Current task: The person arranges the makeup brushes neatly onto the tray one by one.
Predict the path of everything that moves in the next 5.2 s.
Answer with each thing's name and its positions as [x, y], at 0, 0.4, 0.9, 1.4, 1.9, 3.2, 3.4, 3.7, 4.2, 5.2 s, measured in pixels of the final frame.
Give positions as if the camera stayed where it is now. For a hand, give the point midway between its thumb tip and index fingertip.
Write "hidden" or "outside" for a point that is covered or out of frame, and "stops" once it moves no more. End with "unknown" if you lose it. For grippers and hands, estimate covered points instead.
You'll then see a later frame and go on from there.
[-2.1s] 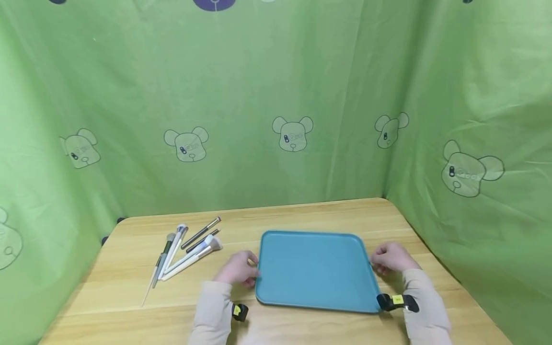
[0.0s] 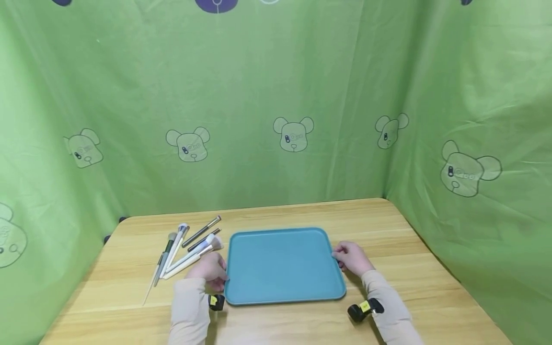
large white powder brush: [195, 259] [195, 259] [195, 259] [197, 258] [199, 260] [234, 240] [246, 240] [263, 240] [291, 246] [321, 254]
left hand: [241, 273] [226, 256] [211, 249] [214, 254] [215, 257] [250, 233] [262, 231] [278, 231] [303, 237] [332, 245]

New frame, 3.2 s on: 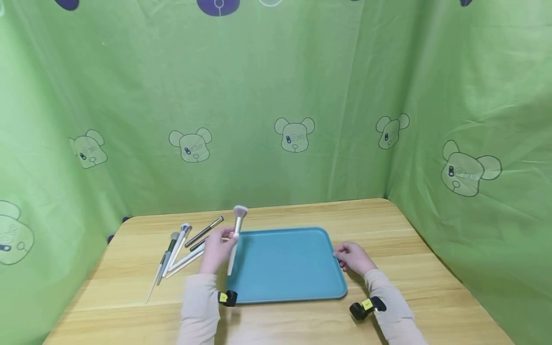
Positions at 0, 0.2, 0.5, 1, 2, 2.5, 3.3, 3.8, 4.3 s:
large white powder brush: [235, 240] [248, 239] [264, 239] [292, 245] [322, 254] [324, 257] stops
left hand: [251, 232] [263, 231] [279, 230] [304, 237] [333, 245] [335, 249] [334, 246] [335, 247] [332, 243]

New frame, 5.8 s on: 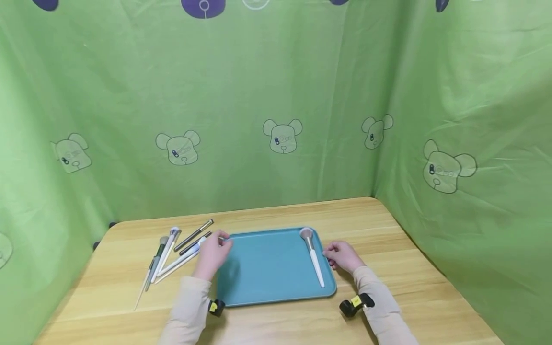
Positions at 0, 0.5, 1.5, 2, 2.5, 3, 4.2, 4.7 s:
slim white makeup brush: [179, 266] [182, 266] [186, 266] [187, 268] [195, 258] [211, 256] [281, 252] [297, 255]
left hand: [245, 238] [217, 247] [199, 267] [201, 267] [210, 260] [228, 250] [294, 246] [309, 251]

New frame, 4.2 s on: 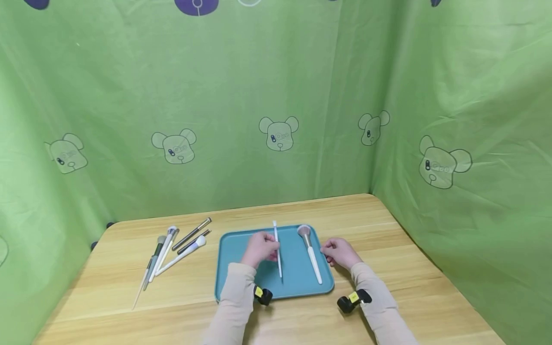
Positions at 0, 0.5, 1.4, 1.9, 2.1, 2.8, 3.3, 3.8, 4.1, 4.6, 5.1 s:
slim white makeup brush: [279, 250] [295, 253] [300, 259] stops
left hand: [291, 244] [307, 249] [314, 255] [314, 255] [315, 255] [314, 255] [303, 247] [281, 237] [261, 236] [224, 236] [202, 248]

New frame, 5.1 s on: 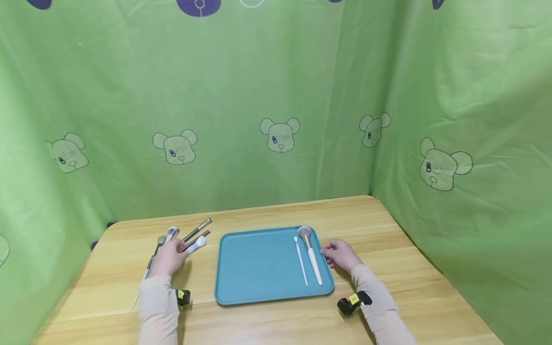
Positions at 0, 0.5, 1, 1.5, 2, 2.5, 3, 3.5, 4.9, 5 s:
pale blue brush with white bristles: [181, 256] [181, 257] [183, 258] [195, 249] [212, 242] [240, 244] [266, 247] [285, 249] [293, 260] [292, 259]
left hand: [202, 248] [198, 255] [199, 258] [209, 249] [228, 241] [255, 240] [280, 241] [298, 243] [306, 254] [306, 254]

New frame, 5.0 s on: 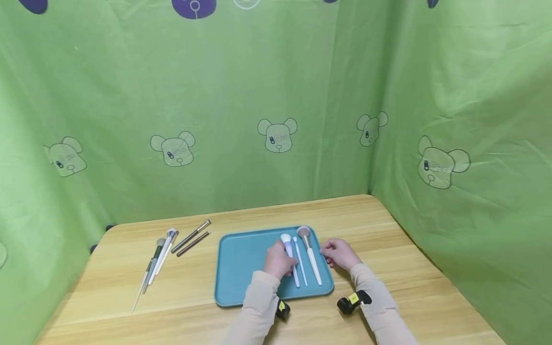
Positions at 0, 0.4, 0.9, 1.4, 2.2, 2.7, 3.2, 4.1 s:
left hand: [305, 254] [304, 254] [304, 254] [303, 253] [300, 248] [287, 238] [256, 234] [207, 240]

